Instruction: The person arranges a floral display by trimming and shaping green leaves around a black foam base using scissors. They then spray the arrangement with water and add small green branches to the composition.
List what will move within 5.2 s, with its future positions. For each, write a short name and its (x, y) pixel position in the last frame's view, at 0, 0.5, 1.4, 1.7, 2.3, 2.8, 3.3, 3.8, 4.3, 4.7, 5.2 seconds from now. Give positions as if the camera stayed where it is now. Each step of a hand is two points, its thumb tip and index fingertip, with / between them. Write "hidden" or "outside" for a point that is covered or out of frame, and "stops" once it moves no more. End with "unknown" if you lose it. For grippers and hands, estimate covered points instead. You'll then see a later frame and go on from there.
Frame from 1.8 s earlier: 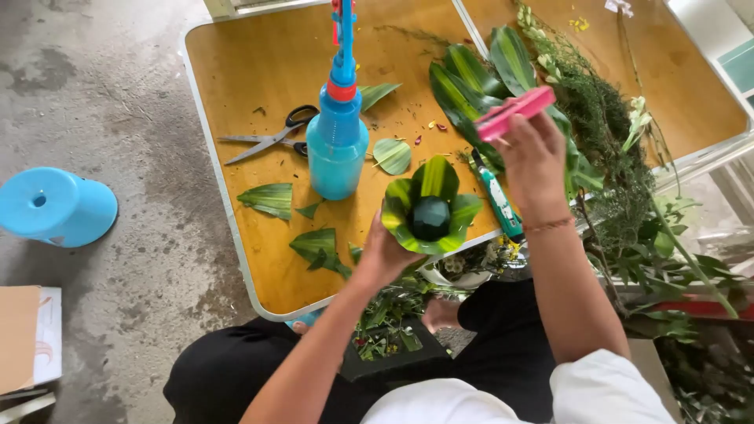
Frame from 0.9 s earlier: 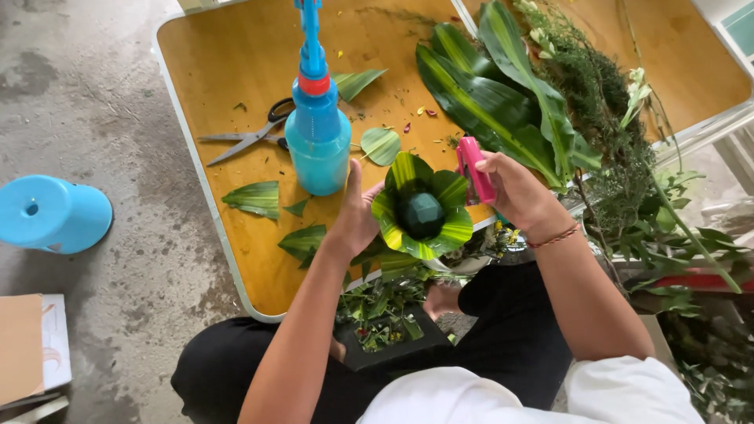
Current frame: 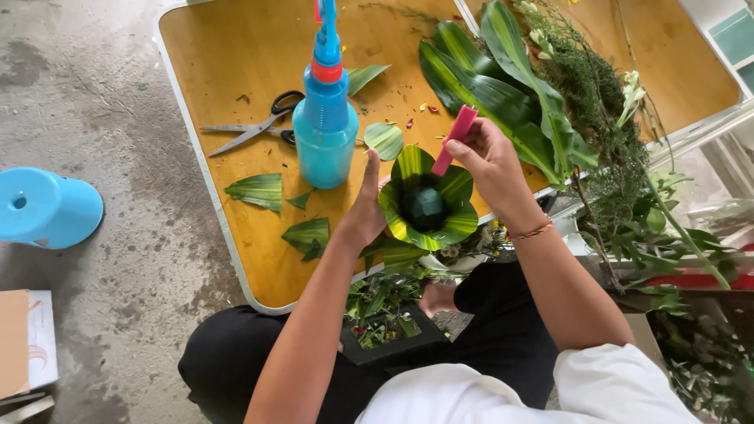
pink stapler: (455, 140) (451, 146) (498, 110) (495, 115) (499, 133) stops
pot with striped leaves around dark foam: hidden hidden (425, 203) (429, 201) (436, 197) (427, 194) (412, 193) (407, 189) stops
striped leaf offcut: (258, 191) (258, 191) (258, 191) (258, 191) (258, 191) (258, 191) (258, 191) (258, 191) (258, 191) (290, 205) hidden
dark green leaf offcut: (307, 236) (307, 236) (307, 236) (307, 236) (307, 236) (307, 236) (307, 236) (291, 232) hidden hidden hidden
broad green leaf offcut: (399, 253) (399, 253) (399, 253) (399, 253) (399, 253) (399, 253) (399, 253) (383, 253) hidden hidden hidden
right hand: (448, 145)/(455, 130) (444, 149)/(444, 135) (503, 111)/(500, 101) (496, 132)/(502, 106) (510, 206)/(529, 191) (447, 217)/(446, 214) (449, 208)/(444, 198) (394, 283)/(395, 253) (414, 330)/(403, 323) (333, 329)/(339, 271) (453, 300)/(458, 291)

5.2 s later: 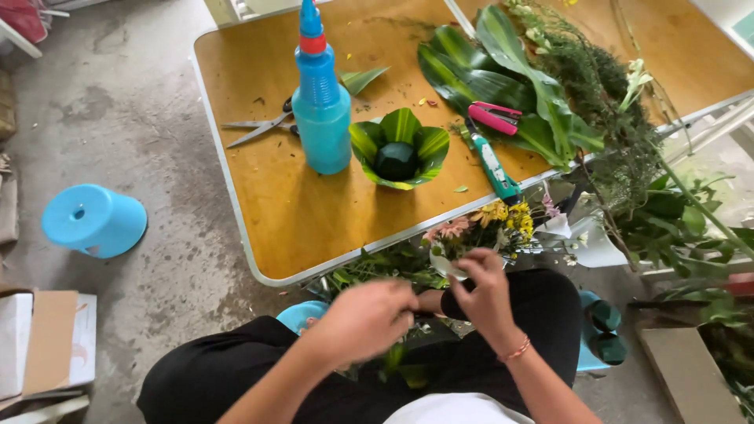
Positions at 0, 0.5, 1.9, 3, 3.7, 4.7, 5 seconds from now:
black-handled scissors: (271, 125) (271, 125) (277, 129) (168, 117) (399, 206) (503, 256) (500, 204)
left hand: (411, 314)/(413, 314) (378, 184)/(375, 157) (276, 142)/(266, 137) (154, 98)/(143, 107) (356, 211)/(364, 217) (380, 206)/(360, 215) (392, 189)/(366, 152)
right hand: (451, 275)/(455, 266) (477, 165)/(496, 146) (348, 300)/(348, 256) (391, 255)/(395, 252) (450, 270)/(493, 268) (482, 279)/(488, 263) (479, 226)/(498, 224)

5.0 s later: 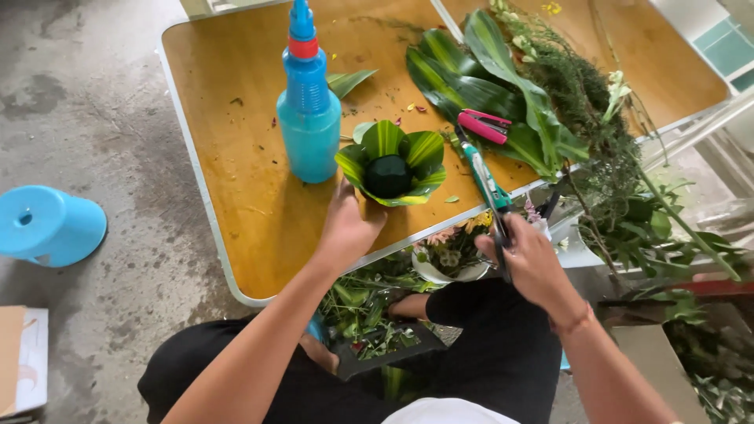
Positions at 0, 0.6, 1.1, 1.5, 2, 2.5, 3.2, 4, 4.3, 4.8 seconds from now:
pot with striped leaves around dark foam: (389, 172) (389, 173) (389, 173) (390, 174) (393, 175) (401, 178) (399, 177) (414, 178) stops
black-handled scissors: (495, 218) (461, 167) (460, 167) (460, 166) (480, 173) (466, 196) (471, 190) (478, 210) (481, 196) (483, 196)
left hand: (388, 205)/(358, 164) (385, 204)/(367, 176) (384, 202)/(369, 172) (383, 206)/(366, 177) (382, 215)/(367, 190) (382, 221)/(371, 208) (381, 224)/(369, 209) (396, 253)/(386, 207) stops
right hand: (476, 243)/(494, 239) (456, 195)/(478, 203) (456, 192)/(480, 203) (460, 191)/(484, 204) (467, 192)/(484, 209) (452, 212)/(477, 235) (462, 209)/(488, 236) (458, 224)/(477, 256) (468, 212)/(494, 242) (467, 209)/(497, 240)

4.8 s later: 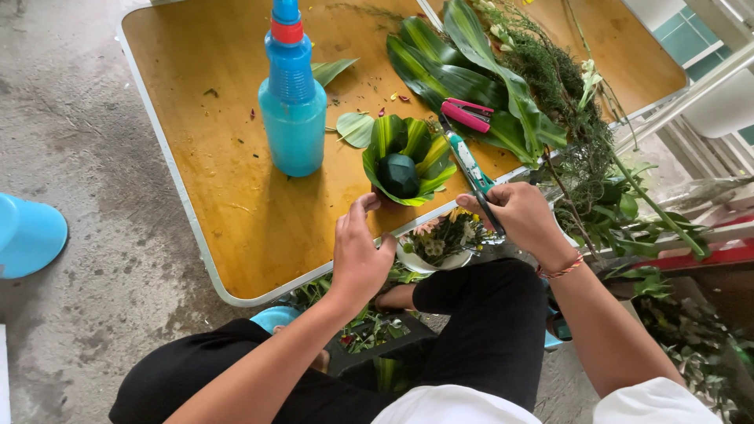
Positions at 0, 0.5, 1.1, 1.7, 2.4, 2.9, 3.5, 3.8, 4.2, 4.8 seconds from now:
pot with striped leaves around dark foam: (402, 168) (401, 168) (396, 173) (389, 180) (389, 181) (387, 181) (376, 180) (379, 183) stops
black-handled scissors: (474, 184) (473, 185) (481, 200) (470, 177) (466, 169) (474, 161) (467, 175) (456, 172) (461, 178) (465, 178)
left hand: (388, 240)/(375, 197) (387, 240)/(374, 197) (399, 215)/(348, 151) (397, 217)/(363, 199) (398, 219)/(364, 200) (401, 214)/(364, 197) (394, 212)/(345, 177) (384, 213)/(354, 191) stops
right hand: (459, 197)/(488, 227) (461, 200)/(489, 227) (461, 211)/(472, 237) (463, 197)/(497, 214) (462, 189)/(497, 202) (464, 182)/(494, 197) (459, 198)/(489, 212) (452, 195)/(487, 212) (454, 203)/(485, 218) (459, 199)/(488, 214)

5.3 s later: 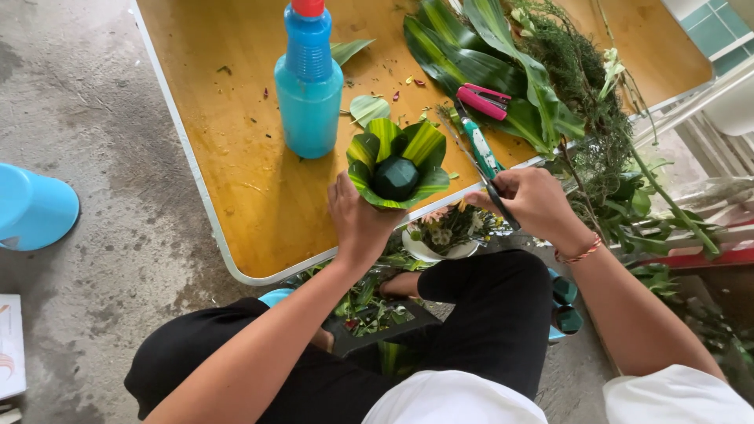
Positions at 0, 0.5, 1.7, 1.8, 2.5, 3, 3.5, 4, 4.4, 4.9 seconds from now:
black-handled scissors: (481, 173) (469, 178) (470, 177) (479, 170) (476, 164) (475, 162) (479, 160) (480, 153) (475, 147) (477, 145)
left hand: (402, 207)/(366, 178) (403, 210)/(366, 179) (398, 214)/(366, 182) (397, 215)/(366, 182) (394, 214)/(365, 179) stops
right hand: (470, 194)/(497, 208) (453, 200)/(477, 214) (458, 202)/(482, 216) (466, 193)/(490, 209) (470, 192)/(505, 197) (471, 188)/(504, 192) (477, 184)/(506, 192) (479, 181)/(511, 181) (478, 179)/(511, 177) (482, 174)/(513, 174)

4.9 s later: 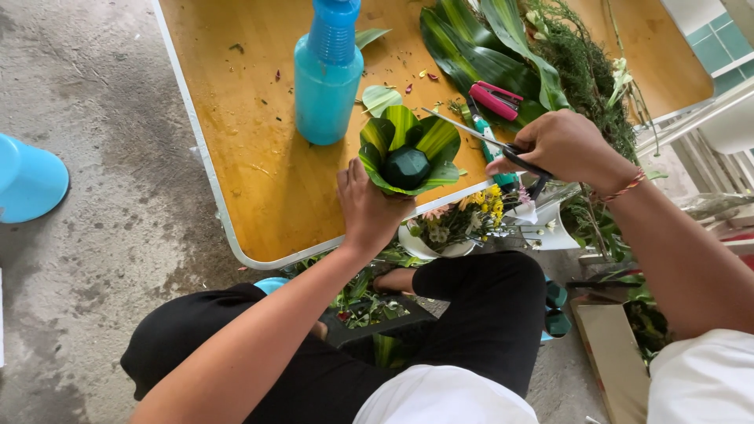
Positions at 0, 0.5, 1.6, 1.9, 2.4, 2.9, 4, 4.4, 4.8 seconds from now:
pot with striped leaves around dark foam: (406, 160) (402, 161) (402, 154) (404, 155) (405, 153) (404, 151) (406, 154) (405, 153) (393, 151)
black-handled scissors: (492, 141) (502, 153) (475, 178) (464, 178) (462, 179) (472, 179) (474, 175) (477, 173) (470, 182)
left hand: (401, 204)/(379, 173) (400, 199)/(380, 171) (402, 172)/(367, 141) (406, 172)/(369, 142) (404, 169)/(368, 142) (404, 168)/(367, 142) (404, 169)/(372, 140) (403, 169)/(369, 141) (405, 165)/(362, 139)
right hand: (496, 171)/(526, 173) (482, 185)/(496, 193) (457, 198)/(467, 213) (446, 192)/(454, 216) (441, 191)/(453, 220) (455, 194)/(472, 219) (461, 192)/(484, 215) (460, 190)/(484, 215) (456, 203)/(469, 222)

